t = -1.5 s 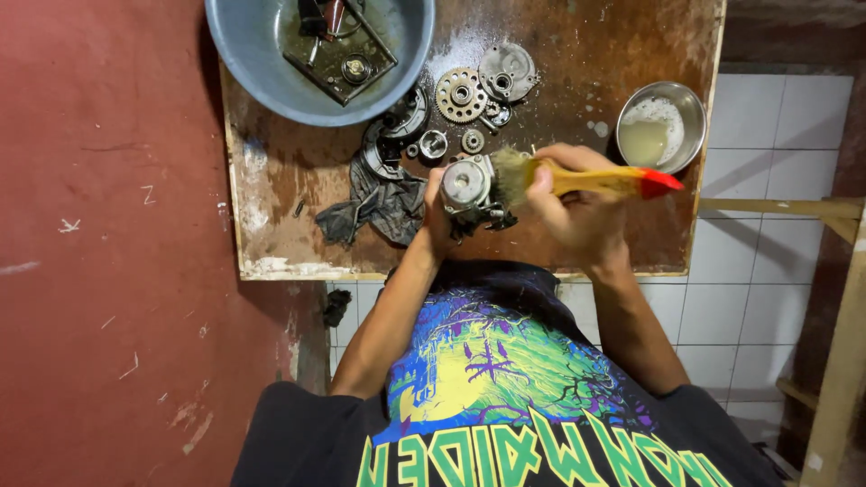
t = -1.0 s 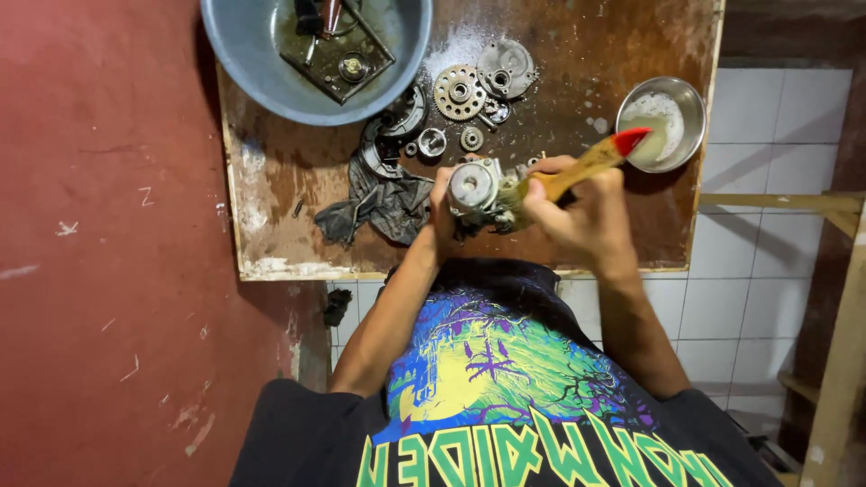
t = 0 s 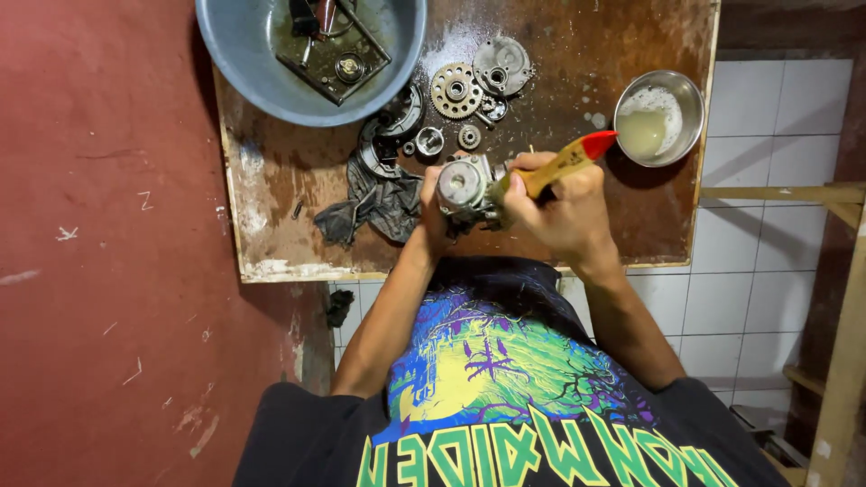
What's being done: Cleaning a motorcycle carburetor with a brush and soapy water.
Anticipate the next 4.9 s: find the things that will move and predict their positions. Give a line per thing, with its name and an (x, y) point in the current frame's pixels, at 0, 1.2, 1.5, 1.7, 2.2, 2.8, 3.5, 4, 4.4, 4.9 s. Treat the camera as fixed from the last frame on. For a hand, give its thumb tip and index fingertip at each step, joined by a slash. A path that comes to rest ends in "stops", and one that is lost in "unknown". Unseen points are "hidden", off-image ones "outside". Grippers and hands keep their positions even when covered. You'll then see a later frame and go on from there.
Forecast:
yellow paintbrush with red tip: (551, 170) (605, 182) (598, 195) (603, 200) (591, 197) (605, 194) (574, 202) (574, 207) (656, 193) (580, 152)
left hand: (441, 164)/(475, 166) (446, 167)/(481, 168) (439, 167)/(474, 167) (440, 174)/(468, 167) (432, 172)/(448, 153) (445, 196)/(458, 166) (455, 195)/(460, 165) (448, 186)/(468, 161) (422, 163)/(462, 147) (416, 171)/(461, 155)
right hand: (513, 179)/(518, 169) (563, 157)/(567, 135) (554, 170)/(557, 152) (561, 175)/(570, 156) (554, 175)/(561, 155) (558, 166)/(565, 147) (538, 198)/(537, 183) (533, 183)/(539, 161) (626, 175)/(607, 181) (561, 159)/(538, 140)

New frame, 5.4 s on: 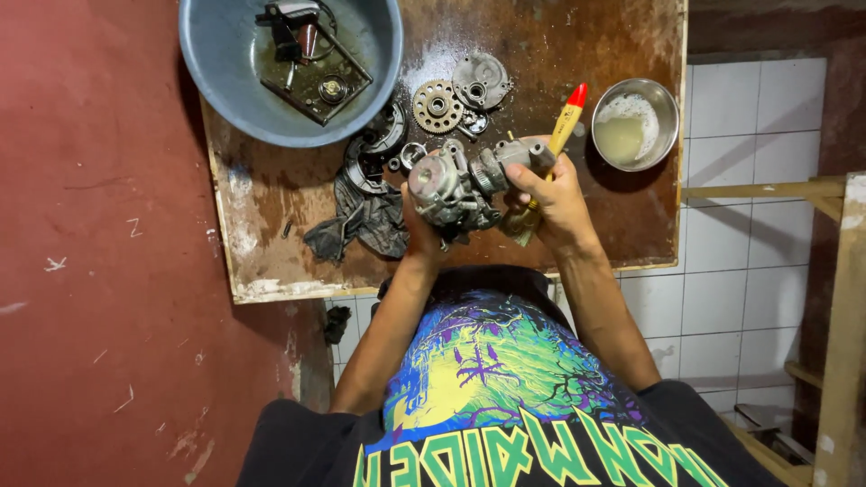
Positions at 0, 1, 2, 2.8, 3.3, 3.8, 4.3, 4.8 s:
gray metal carburetor: (463, 189) (473, 180) (408, 180) (416, 179) (417, 175) (418, 174) (413, 178) (399, 183)
yellow paintbrush with red tip: (551, 162) (591, 182) (661, 138) (672, 137) (691, 132) (599, 166) (593, 142) (555, 127)
left hand: (402, 179)/(442, 154) (404, 203)/(458, 166) (437, 196)/(388, 147) (414, 197)/(381, 158) (421, 190)/(381, 151) (446, 181)/(385, 146) (441, 185)/(373, 156) (423, 187)/(355, 166)
right hand: (511, 168)/(518, 152) (516, 185)/(555, 155) (651, 130)/(654, 122) (663, 133)/(660, 130) (680, 123)/(675, 123) (561, 165)/(572, 140) (543, 137)/(543, 126) (513, 122)/(510, 112)

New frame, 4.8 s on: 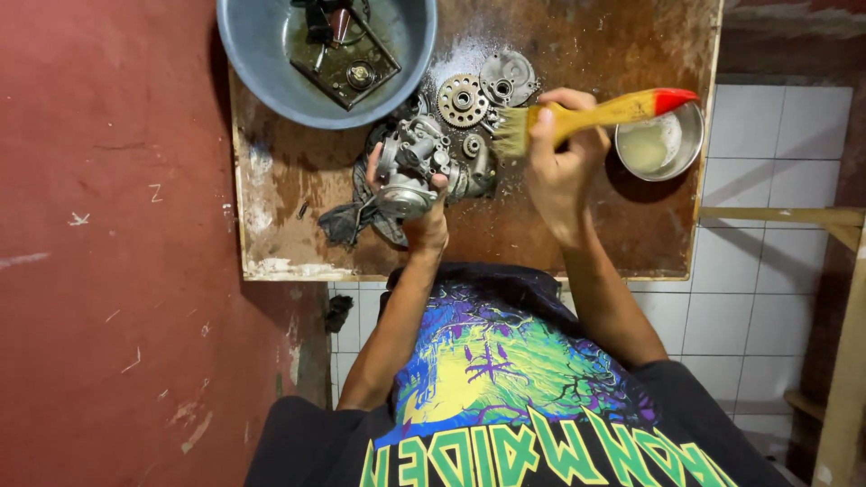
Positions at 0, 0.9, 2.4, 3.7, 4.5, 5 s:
gray metal carburetor: (422, 168) (419, 170) (432, 160) (439, 167) (440, 168) (447, 181)
yellow paintbrush with red tip: (589, 119) (536, 181) (590, 149) (545, 169) (550, 123) (568, 152)
left hand: (447, 173)/(380, 147) (434, 169)/(394, 149) (403, 170)/(424, 130) (415, 175)/(428, 145) (430, 184)/(413, 148) (427, 200)/(449, 173)
right hand: (546, 111)/(544, 101) (505, 172)/(507, 156) (545, 154)/(538, 150) (511, 176)/(507, 176) (512, 121)/(505, 126) (528, 153)/(518, 149)

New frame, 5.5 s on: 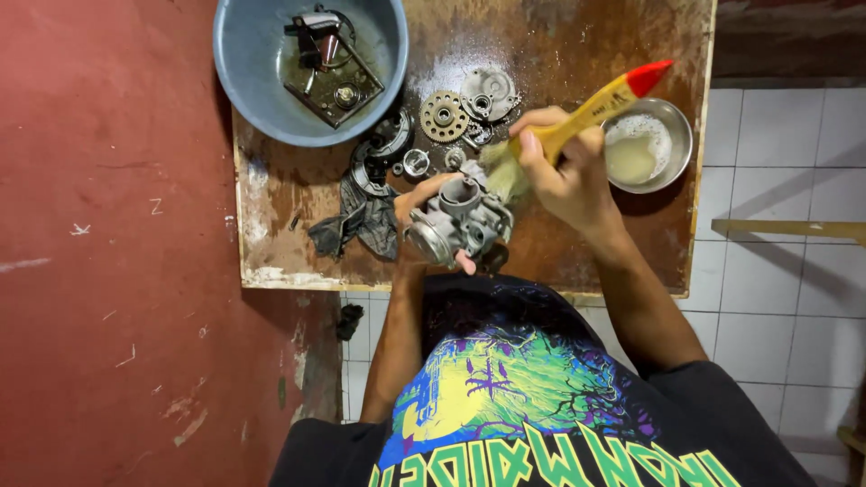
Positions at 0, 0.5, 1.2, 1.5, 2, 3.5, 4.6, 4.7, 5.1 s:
gray metal carburetor: (460, 221) (477, 228) (489, 236) (484, 237) (480, 240) (424, 222) (430, 172) (451, 172) (465, 162)
yellow paintbrush with red tip: (574, 126) (595, 105) (536, 139) (566, 131) (572, 154) (582, 115) (567, 170) (543, 180) (544, 171)
left hand: (477, 266)/(453, 176) (495, 279)/(470, 185) (501, 283)/(450, 199) (493, 278)/(444, 199) (488, 279)/(441, 198) (424, 262)/(433, 201) (399, 184)/(432, 164) (438, 189)/(422, 151) (468, 168)/(431, 139)
right hand: (526, 135)/(517, 134) (546, 114)/(538, 112) (501, 165)/(495, 161) (513, 165)/(499, 167) (523, 204)/(509, 191) (529, 123)/(520, 127) (543, 168)/(527, 168) (516, 187)/(519, 191) (491, 213)/(527, 191)

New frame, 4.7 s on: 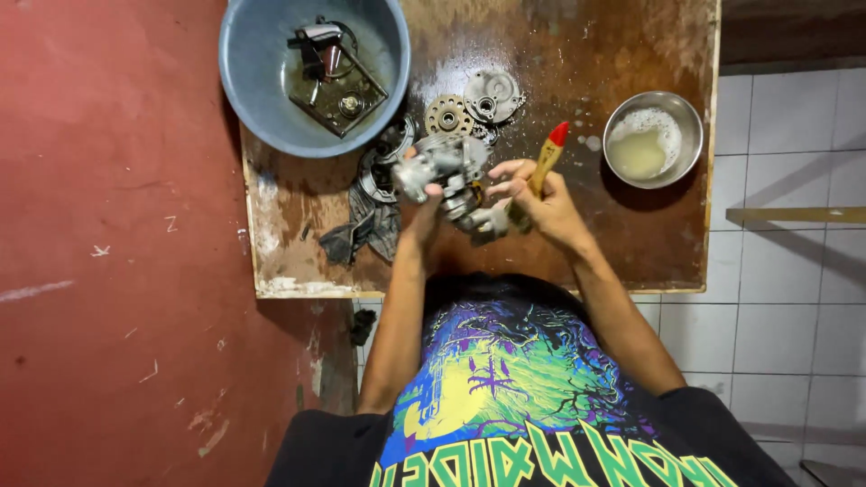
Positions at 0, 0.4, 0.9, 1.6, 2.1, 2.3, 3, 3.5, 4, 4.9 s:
gray metal carburetor: (447, 172) (459, 162) (477, 143) (440, 179) (426, 187) (422, 186) (384, 202) (391, 197) (430, 205) (434, 204)
yellow paintbrush with red tip: (539, 176) (538, 167) (571, 156) (541, 227) (657, 145) (653, 143) (679, 141) (696, 134) (713, 132) (549, 202)
left hand: (434, 190)/(417, 152) (462, 167)/(424, 139) (414, 217)/(392, 167) (399, 196)/(446, 146) (380, 184)/(432, 144) (380, 183)/(429, 150) (341, 211)/(397, 160) (349, 205)/(403, 163) (386, 202)/(455, 170) (377, 215)/(418, 180)
right hand: (512, 184)/(515, 188) (487, 211)/(522, 187) (508, 205)/(544, 175) (486, 255)/(529, 236) (644, 139)/(648, 131) (642, 146)/(648, 136) (655, 137)/(666, 133) (672, 126)/(679, 127) (683, 114)/(678, 105) (510, 189)/(503, 188)

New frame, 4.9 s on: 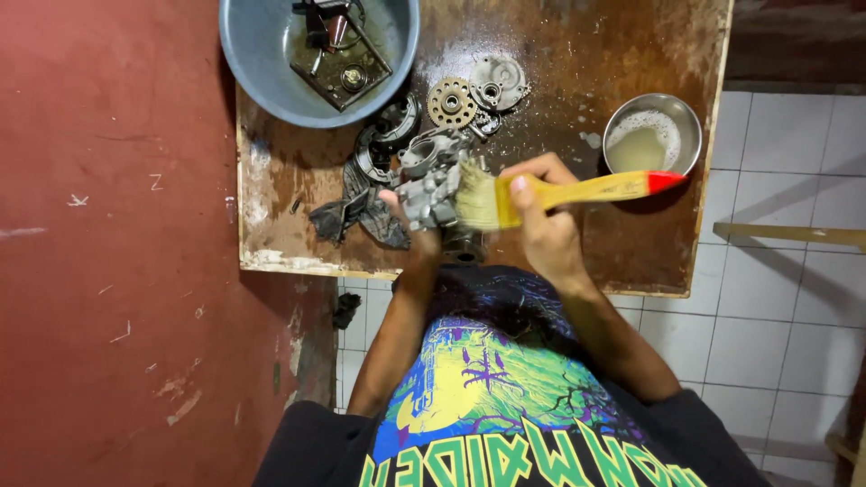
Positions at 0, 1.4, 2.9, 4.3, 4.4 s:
gray metal carburetor: (437, 189) (463, 204) (458, 193) stops
yellow paintbrush with red tip: (566, 193) (575, 180) (550, 202) (569, 176) (537, 180)
left hand: (379, 195)/(423, 164) (430, 234)/(450, 151) (469, 233)/(436, 149) (462, 234)/(430, 155) (460, 229)/(426, 151)
right hand: (527, 177)/(519, 176) (547, 173)/(540, 176) (516, 188)/(518, 191) (510, 154)/(508, 156) (495, 171)/(496, 172)

